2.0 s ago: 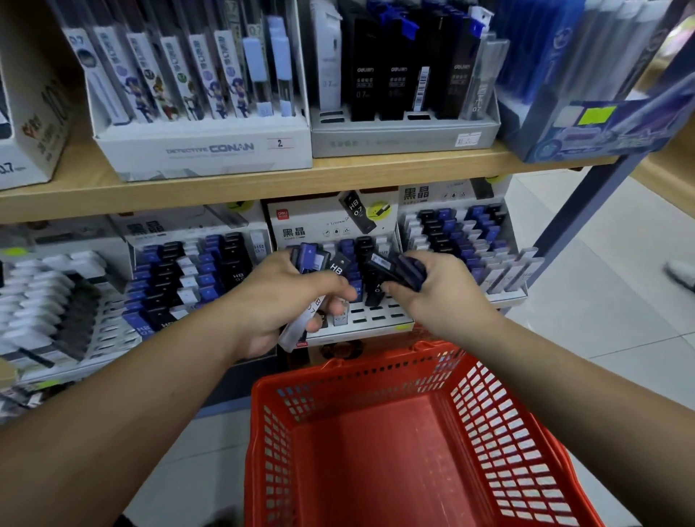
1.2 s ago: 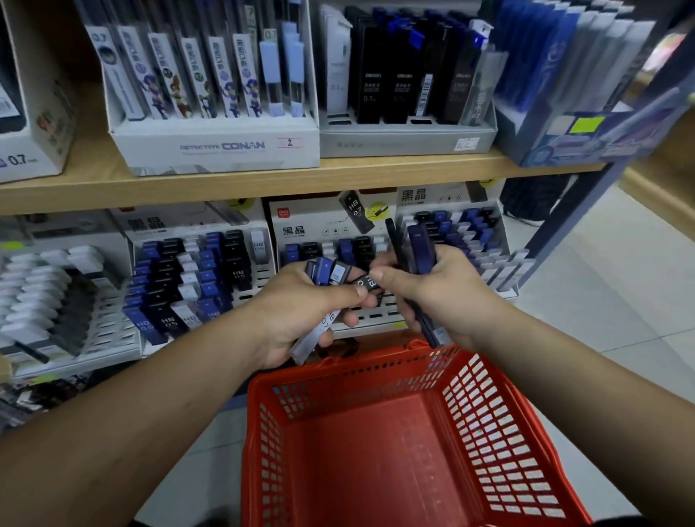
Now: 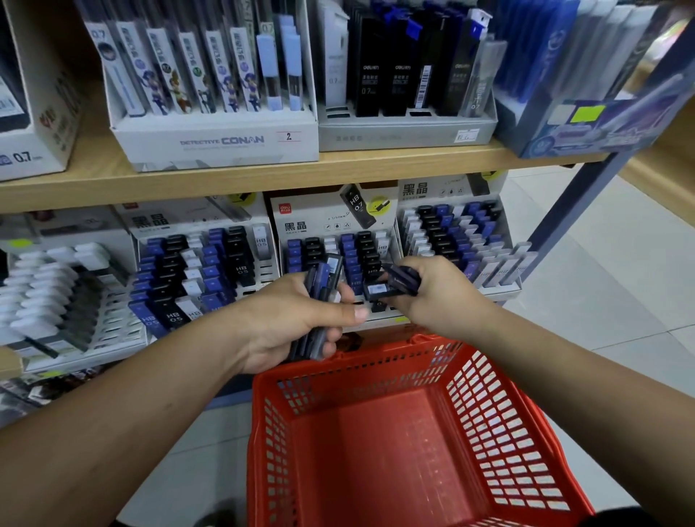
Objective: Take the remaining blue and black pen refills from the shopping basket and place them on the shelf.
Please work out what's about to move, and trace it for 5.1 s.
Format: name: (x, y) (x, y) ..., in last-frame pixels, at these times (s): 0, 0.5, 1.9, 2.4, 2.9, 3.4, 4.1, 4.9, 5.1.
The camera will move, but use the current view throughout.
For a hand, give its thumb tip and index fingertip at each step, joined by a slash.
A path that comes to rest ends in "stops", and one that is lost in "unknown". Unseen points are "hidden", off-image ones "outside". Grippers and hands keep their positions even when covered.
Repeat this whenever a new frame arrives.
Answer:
bunch of black, blue and clear refill cases: (320, 293) (332, 285) (378, 226) (380, 233) (436, 273) (396, 250) (372, 229) (387, 242) (401, 204)
bunch of mostly blue refill cases: (400, 279) (422, 269) (482, 267) (490, 274) (514, 245) (478, 258) (465, 300) (484, 290) (478, 299)
left hand: (371, 316)/(355, 302) (367, 273)/(373, 285) (388, 235)/(388, 226) (389, 245)/(383, 243) (487, 293)/(460, 296) (435, 259)/(440, 254) (386, 237)/(378, 235) (390, 254)/(382, 258) (435, 213)/(431, 217)
right hand: (387, 299)/(396, 298) (372, 277)/(376, 273) (438, 268)/(444, 272) (462, 236)/(446, 260) (488, 213)/(475, 233) (438, 244)/(436, 252) (439, 247)/(425, 281) (453, 264)/(425, 275) (442, 277)/(422, 292)

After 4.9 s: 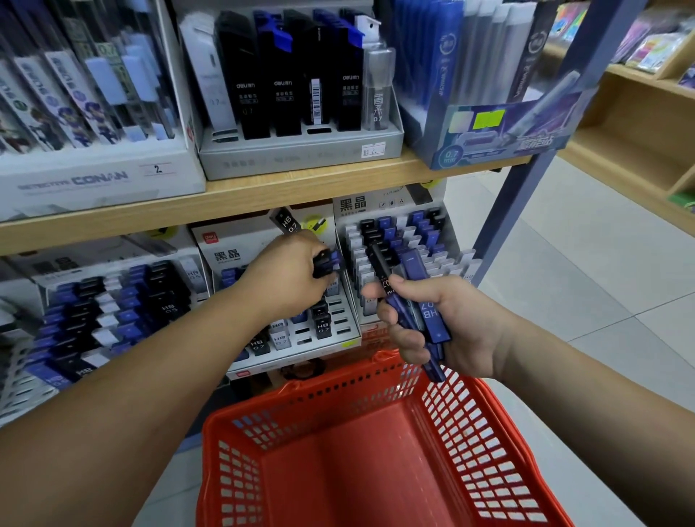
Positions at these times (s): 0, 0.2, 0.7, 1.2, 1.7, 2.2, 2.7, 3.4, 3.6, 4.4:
bunch of black, blue and clear refill cases: (325, 263) (326, 225) (329, 241) (286, 242) (316, 251) (317, 258) (315, 259) (274, 280) (269, 312) (221, 311)
bunch of mostly blue refill cases: (420, 310) (413, 321) (409, 329) (412, 278) (395, 284) (425, 305) (425, 301) (385, 287) (383, 287) (357, 306)
left hand: (330, 275)/(319, 281) (361, 231)/(360, 235) (356, 264)/(358, 261) (324, 252)/(325, 255) (344, 266)/(348, 249) (339, 273)/(320, 273) (332, 272)/(309, 281) (304, 310)/(301, 302) (295, 340)/(301, 327) (263, 328)/(265, 308)
right hand: (385, 284)/(360, 298) (373, 301)/(355, 318) (361, 331)/(365, 344) (372, 263)/(375, 292) (352, 275)/(367, 308) (393, 280)/(386, 302) (396, 284)/(393, 301) (364, 303)/(377, 296) (363, 303)/(379, 312) (346, 315)/(342, 307)

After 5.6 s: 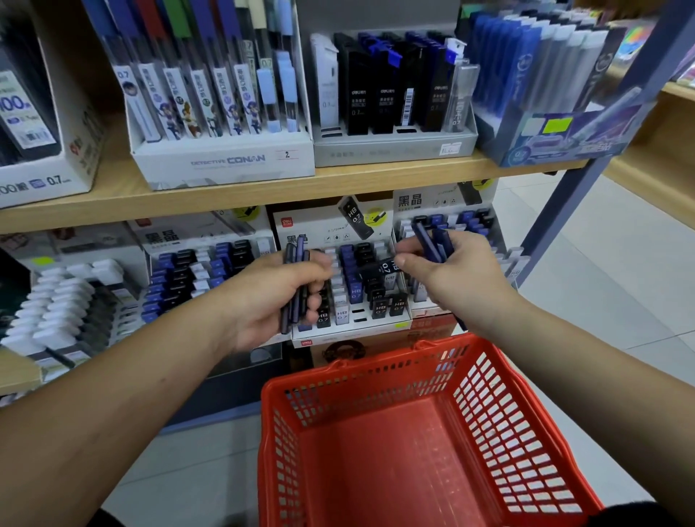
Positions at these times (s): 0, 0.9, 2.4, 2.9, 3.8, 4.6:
bunch of black, blue and clear refill cases: (294, 280) (317, 282) (353, 283) (340, 276) (460, 227) (454, 213)
bunch of mostly blue refill cases: (434, 248) (429, 253) (452, 263) (461, 252) (553, 252) (553, 254)
blue refill case: hidden hidden (393, 290) (403, 280) (485, 281) (485, 220)
left hand: (330, 271)/(335, 264) (341, 298)/(342, 295) (384, 309)/(375, 318) (371, 298)/(365, 303) (486, 251)/(485, 244) (472, 214)/(466, 203)
right hand: (403, 256)/(403, 254) (387, 267)/(392, 265) (413, 251)/(400, 254) (429, 258)/(432, 255) (518, 243)/(510, 260) (526, 245)/(529, 238)

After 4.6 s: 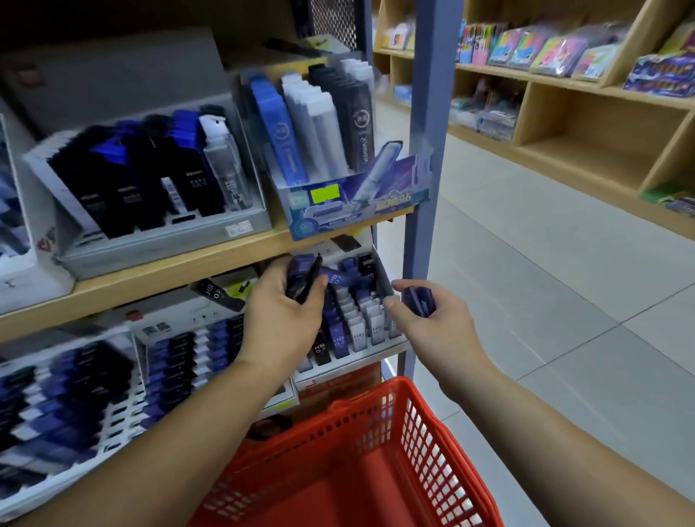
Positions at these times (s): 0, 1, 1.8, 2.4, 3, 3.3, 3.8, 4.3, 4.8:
bunch of black, blue and clear refill cases: (303, 277) (375, 264) (333, 266) (305, 300) (323, 321) (323, 347) (288, 313) (296, 318) (345, 270)
bunch of mostly blue refill cases: (418, 301) (427, 316) (429, 301) (400, 296) (382, 303) (423, 287) (423, 312) (423, 312) (461, 303)
blue refill case: hidden hidden hidden hidden (327, 300) (351, 313) (355, 311) (360, 321) (365, 261)
left hand: (323, 274)/(315, 263) (380, 275)/(377, 267) (360, 302)/(346, 286) (341, 340)/(331, 331) (362, 353)/(365, 332) (342, 376)/(333, 370) (325, 316)/(314, 339) (331, 333)/(327, 331) (369, 279)/(374, 256)
right hand: (390, 295)/(392, 287) (400, 316)/(402, 312) (400, 298)/(399, 298) (368, 300)/(370, 284) (338, 309)/(340, 316) (384, 279)/(381, 288) (386, 281)/(382, 316) (382, 282)/(385, 315) (425, 290)/(430, 306)

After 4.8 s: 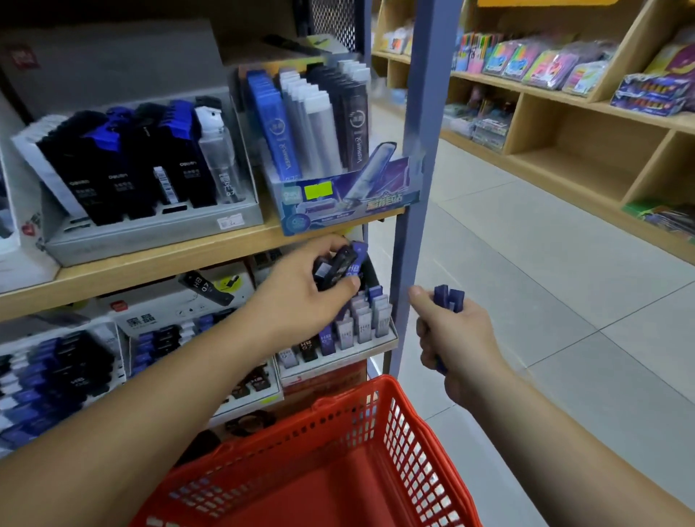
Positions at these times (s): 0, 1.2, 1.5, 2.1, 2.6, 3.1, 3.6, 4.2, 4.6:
bunch of black, blue and clear refill cases: (336, 267) (352, 257) (353, 258) (351, 261) (365, 268) (369, 275) (309, 339) (316, 371) (309, 388)
bunch of mostly blue refill cases: (447, 304) (419, 309) (417, 308) (413, 310) (417, 308) (421, 323) (455, 292) (453, 313) (444, 283)
blue refill case: hidden hidden hidden hidden hidden (408, 331) (382, 296) (376, 321) (392, 281)
left hand: (359, 277)/(364, 254) (366, 271)/(360, 260) (366, 270)/(357, 263) (360, 268)/(354, 265) (371, 277)/(366, 278) (393, 287)/(393, 283) (328, 340)/(322, 348) (301, 383)/(315, 361) (306, 394)/(317, 376)
right hand: (413, 291)/(417, 306) (391, 302)/(392, 304) (390, 303)/(388, 302) (387, 302)/(387, 297) (393, 298)/(389, 311) (396, 302)/(386, 312) (408, 285)/(403, 288) (407, 304)/(405, 303) (401, 280)/(408, 280)

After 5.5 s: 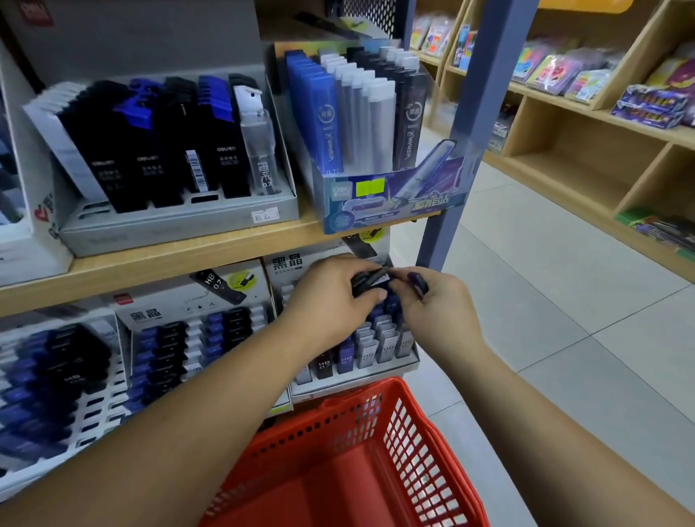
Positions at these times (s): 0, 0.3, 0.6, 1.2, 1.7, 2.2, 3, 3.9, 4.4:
bunch of black, blue and clear refill cases: (370, 280) (381, 266) (377, 264) (392, 272) (384, 269) (363, 258) (369, 259) (281, 322) (152, 384)
bunch of mostly blue refill cases: (418, 284) (425, 285) (436, 316) (443, 307) (439, 291) (417, 288) (412, 286) (337, 333) (198, 406)
left hand: (381, 290)/(384, 275) (388, 285)/(386, 275) (384, 271)/(384, 264) (383, 281)/(380, 280) (402, 278)/(396, 288) (383, 269)/(373, 296) (387, 275)/(385, 278) (301, 329)/(302, 331) (180, 399)/(178, 409)
right hand: (397, 279)/(387, 275) (403, 280)/(391, 280) (413, 305)/(400, 306) (427, 316)/(417, 318) (447, 271)/(430, 283) (447, 292)/(428, 287) (450, 289)/(434, 300) (376, 335)/(383, 344) (208, 404)/(204, 396)

